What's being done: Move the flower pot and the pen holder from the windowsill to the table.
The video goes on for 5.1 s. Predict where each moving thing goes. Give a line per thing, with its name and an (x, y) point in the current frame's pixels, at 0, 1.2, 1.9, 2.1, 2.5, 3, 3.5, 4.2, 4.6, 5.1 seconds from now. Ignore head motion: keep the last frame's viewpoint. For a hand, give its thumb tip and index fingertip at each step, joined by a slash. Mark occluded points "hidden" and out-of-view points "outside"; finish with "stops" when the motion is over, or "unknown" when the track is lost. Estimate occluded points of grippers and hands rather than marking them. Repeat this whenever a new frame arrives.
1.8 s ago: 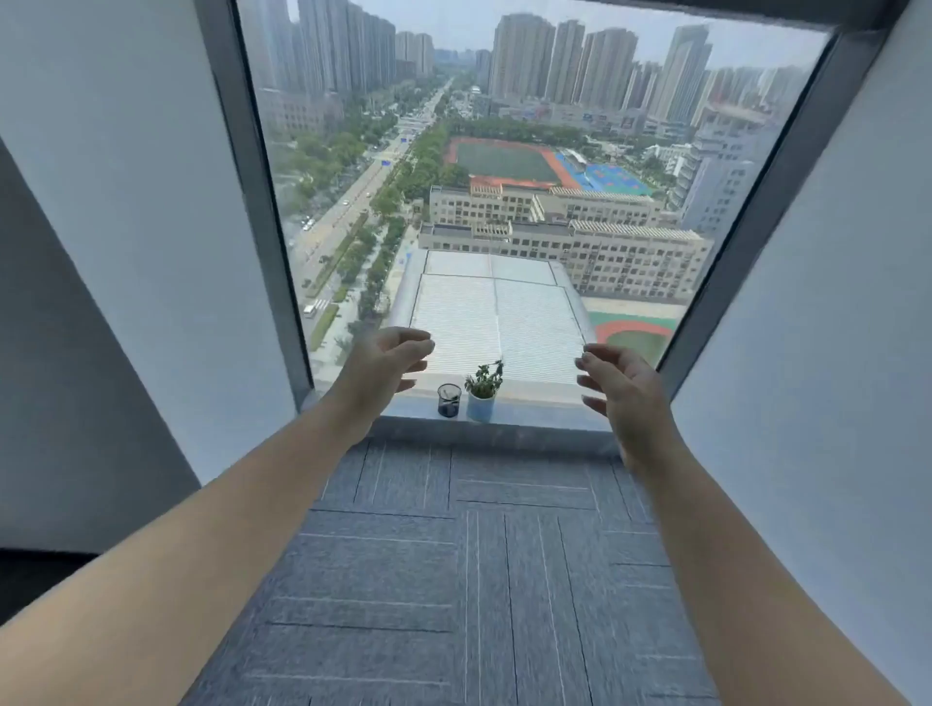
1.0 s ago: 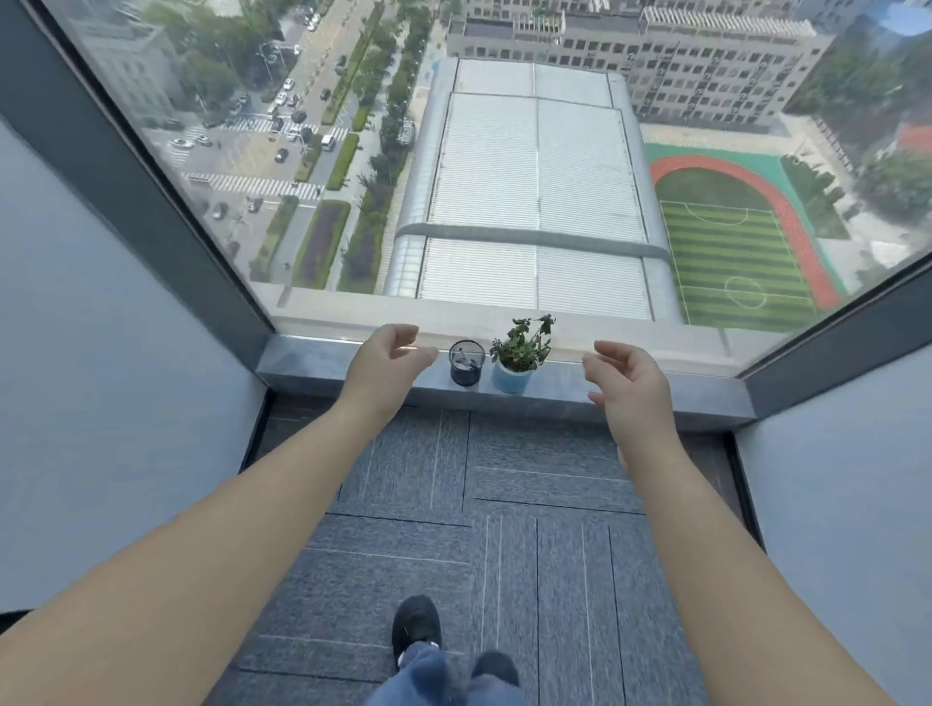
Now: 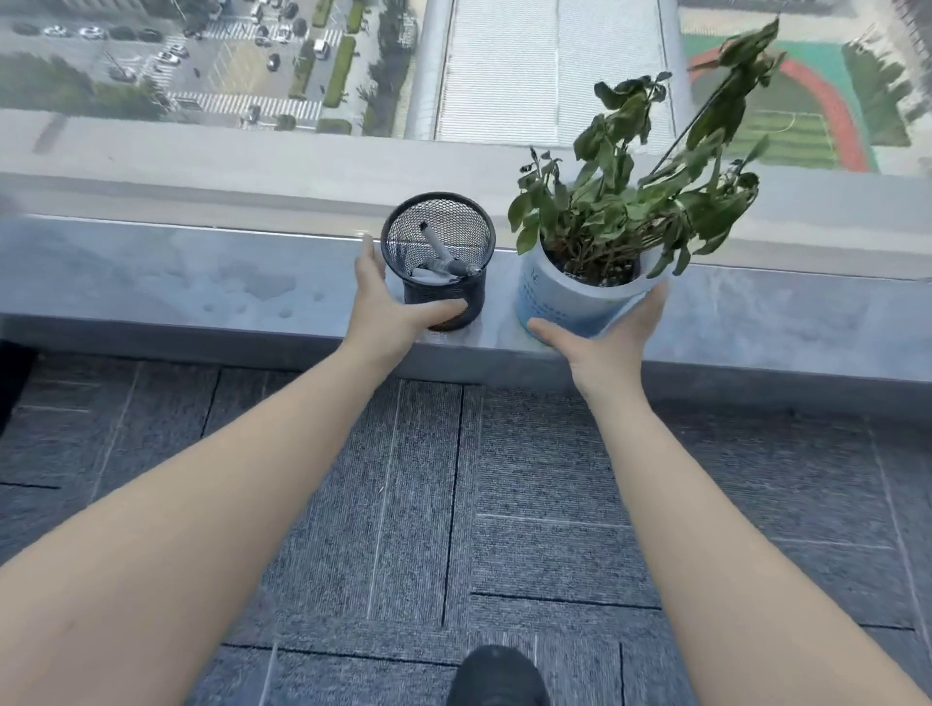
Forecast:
light blue flower pot with green plant: (585, 277) (555, 279) hidden hidden hidden hidden hidden hidden hidden hidden
black mesh pen holder: (440, 262) (381, 289) hidden hidden hidden hidden hidden hidden hidden hidden
left hand: (469, 308)/(377, 239) (431, 315)/(365, 258) unknown
right hand: (524, 313)/(653, 265) (502, 311)/(590, 280) unknown

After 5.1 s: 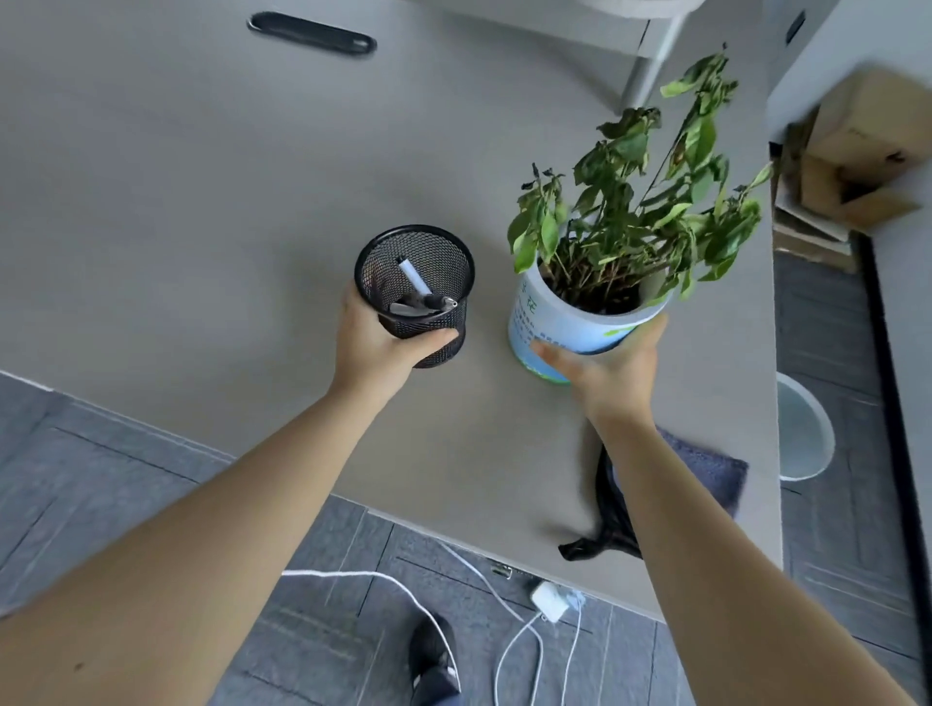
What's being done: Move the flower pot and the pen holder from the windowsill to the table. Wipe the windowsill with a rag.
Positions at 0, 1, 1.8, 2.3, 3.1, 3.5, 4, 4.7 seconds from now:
black mesh pen holder: (417, 294) (432, 312) hidden hidden hidden hidden hidden hidden
dark gray rag with black trim: (674, 489) (667, 498) hidden hidden hidden outside outside outside
left hand: (457, 332)/(424, 288) (618, 463)/(607, 467) outside unknown
right hand: (535, 343)/(615, 293) (711, 483)/(719, 487) unknown

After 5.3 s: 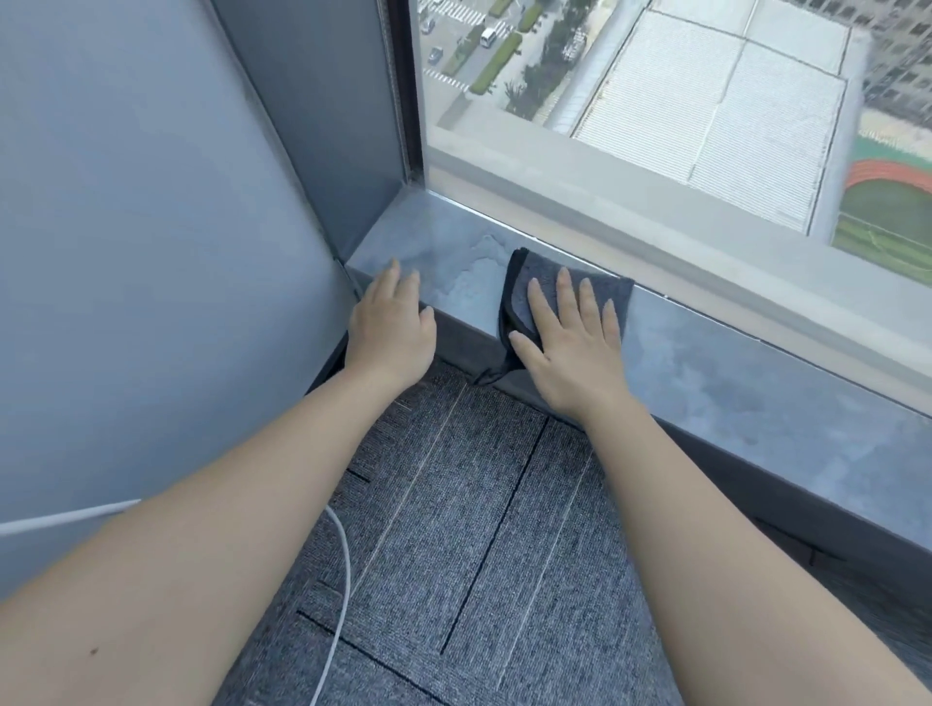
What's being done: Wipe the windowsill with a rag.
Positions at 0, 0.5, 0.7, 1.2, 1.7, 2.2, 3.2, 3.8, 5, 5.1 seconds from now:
dark gray rag with black trim: (564, 311) (516, 263) (474, 240) (410, 257) (520, 273) (574, 296) (691, 360) (861, 444) outside outside
left hand: (424, 302)/(407, 265) (378, 292)/(365, 266) (349, 301)/(360, 268) (336, 297)/(338, 258) (414, 287)/(405, 254) (484, 311)/(484, 281) (606, 354)/(611, 326) (694, 399)/(681, 372) (889, 514)/(874, 460) (890, 516)/(871, 460)
right hand: (514, 326)/(533, 272) (459, 276)/(492, 229) (423, 257)/(448, 209) (368, 280)/(364, 232) (475, 289)/(488, 240) (531, 304)/(546, 254) (641, 354)/(667, 309) (796, 432)/(838, 396) outside outside

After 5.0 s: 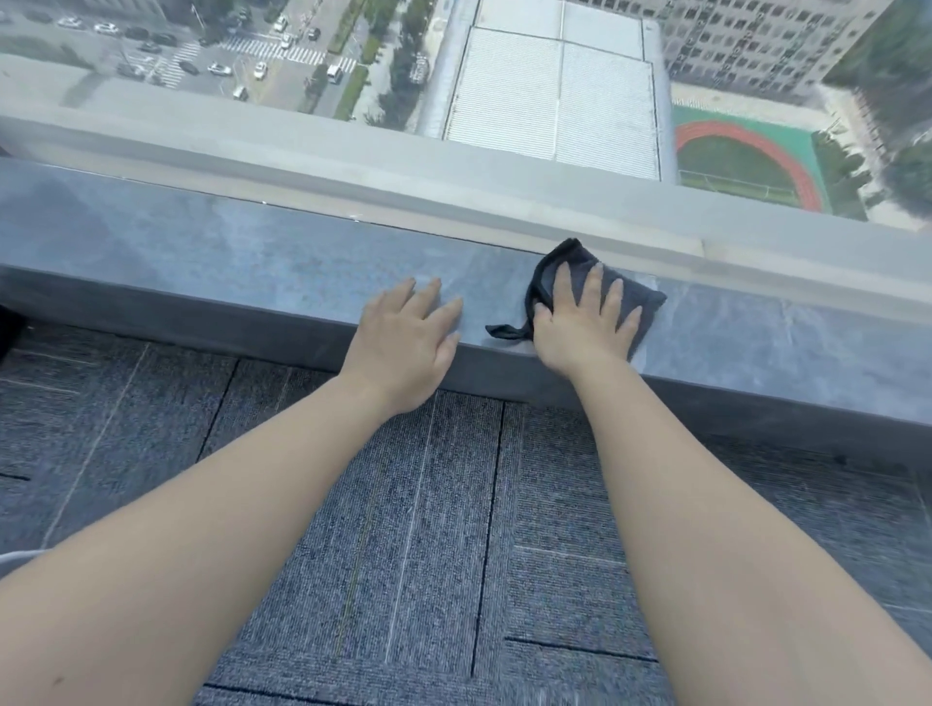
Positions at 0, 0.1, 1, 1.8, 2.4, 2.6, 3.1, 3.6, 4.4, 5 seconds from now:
dark gray rag with black trim: (591, 300) (558, 297) (648, 320) (689, 346) (787, 342) (766, 339) (931, 383) (880, 367) outside outside
left hand: (455, 328)/(458, 292) (458, 330)/(457, 294) (554, 342)/(551, 296) (603, 335)/(598, 295) (695, 343)/(687, 298) (716, 349)/(696, 312) (796, 377)/(766, 346) (815, 375)/(787, 342) (929, 378)/(892, 347) outside
right hand: (541, 303)/(561, 262) (518, 306)/(520, 258) (606, 329)/(610, 283) (659, 363)/(651, 305) (746, 347)/(749, 303) (740, 358)/(718, 303) (886, 384)/(892, 343) (851, 382)/(829, 334) outside outside

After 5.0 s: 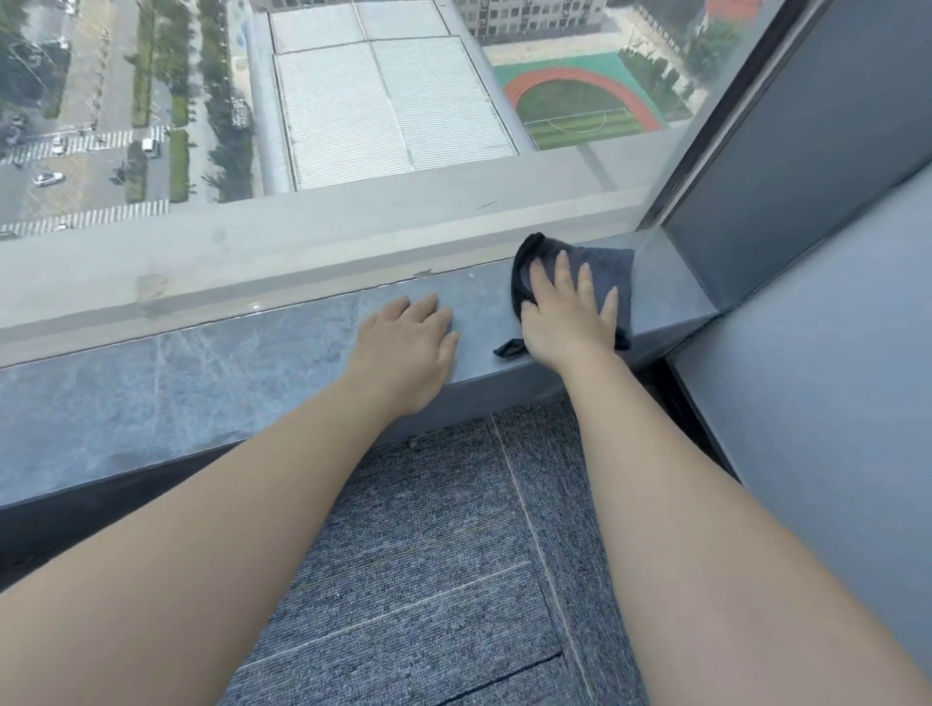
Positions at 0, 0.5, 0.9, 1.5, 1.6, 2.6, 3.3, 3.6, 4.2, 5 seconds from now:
dark gray rag with black trim: (574, 291) (626, 295) (658, 269) (589, 279) (572, 291) (441, 406) hidden hidden hidden hidden
left hand: (454, 327)/(444, 311) (525, 315)/(516, 296) (522, 305)/(520, 294) (519, 306)/(528, 282) (511, 304)/(523, 286) (352, 378)/(350, 331) unknown
right hand: (528, 297)/(533, 256) (588, 301)/(598, 262) (623, 264)/(637, 231) (552, 285)/(557, 244) (537, 304)/(534, 260) (441, 392)/(430, 365) unknown

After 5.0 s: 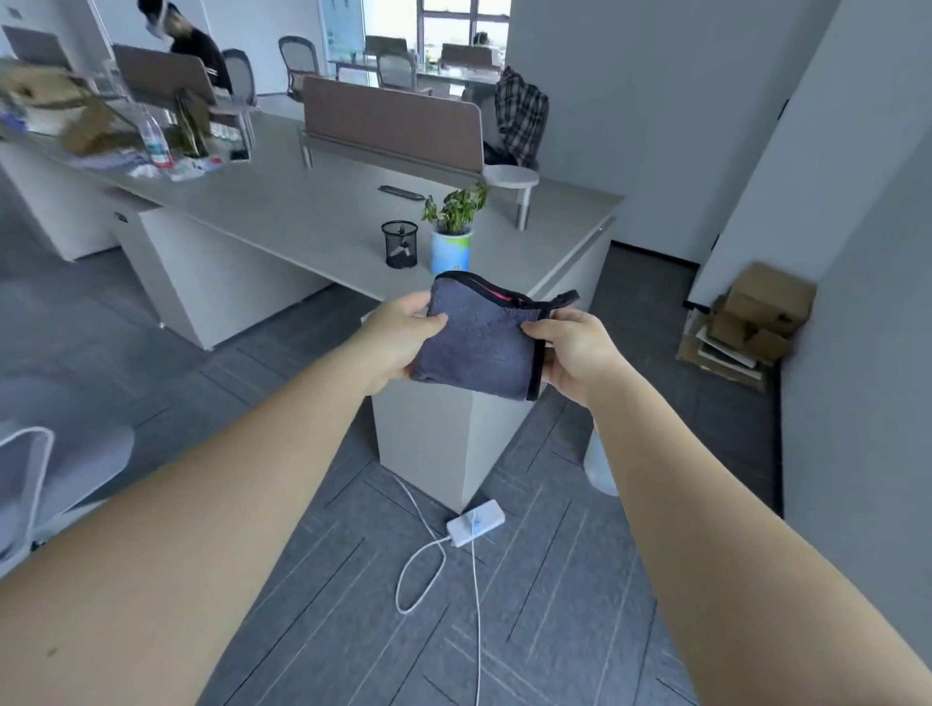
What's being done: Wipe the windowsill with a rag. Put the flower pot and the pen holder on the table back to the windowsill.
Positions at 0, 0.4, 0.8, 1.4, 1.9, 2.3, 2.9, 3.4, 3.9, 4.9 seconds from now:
light blue flower pot with green plant: (451, 246) (451, 246) (451, 246) (451, 246) (451, 246) (452, 248) (453, 246) (512, 243) (724, 419) hidden
black mesh pen holder: (400, 245) (400, 245) (400, 245) (400, 245) (400, 245) (403, 240) (409, 247) (461, 235) (634, 347) hidden
dark gray rag with black trim: (482, 336) (476, 267) (465, 283) (465, 306) (466, 305) (466, 305) (466, 305) (466, 305) (466, 305) hidden
left hand: (446, 311)/(459, 292) (448, 256)/(452, 234) (447, 278)/(453, 265) (449, 294)/(449, 285) (400, 259)/(385, 250) (414, 249)/(398, 235) (417, 248)/(407, 242) (467, 237)/(460, 227) (636, 362)/(652, 330) unknown
right hand: (518, 331)/(515, 318) (502, 278)/(499, 264) (486, 293)/(483, 279) (491, 300)/(516, 298) (429, 259)/(476, 253) (433, 256)/(466, 248) (432, 253)/(466, 247) (487, 249)/(533, 245) (672, 410)/(776, 442) unknown

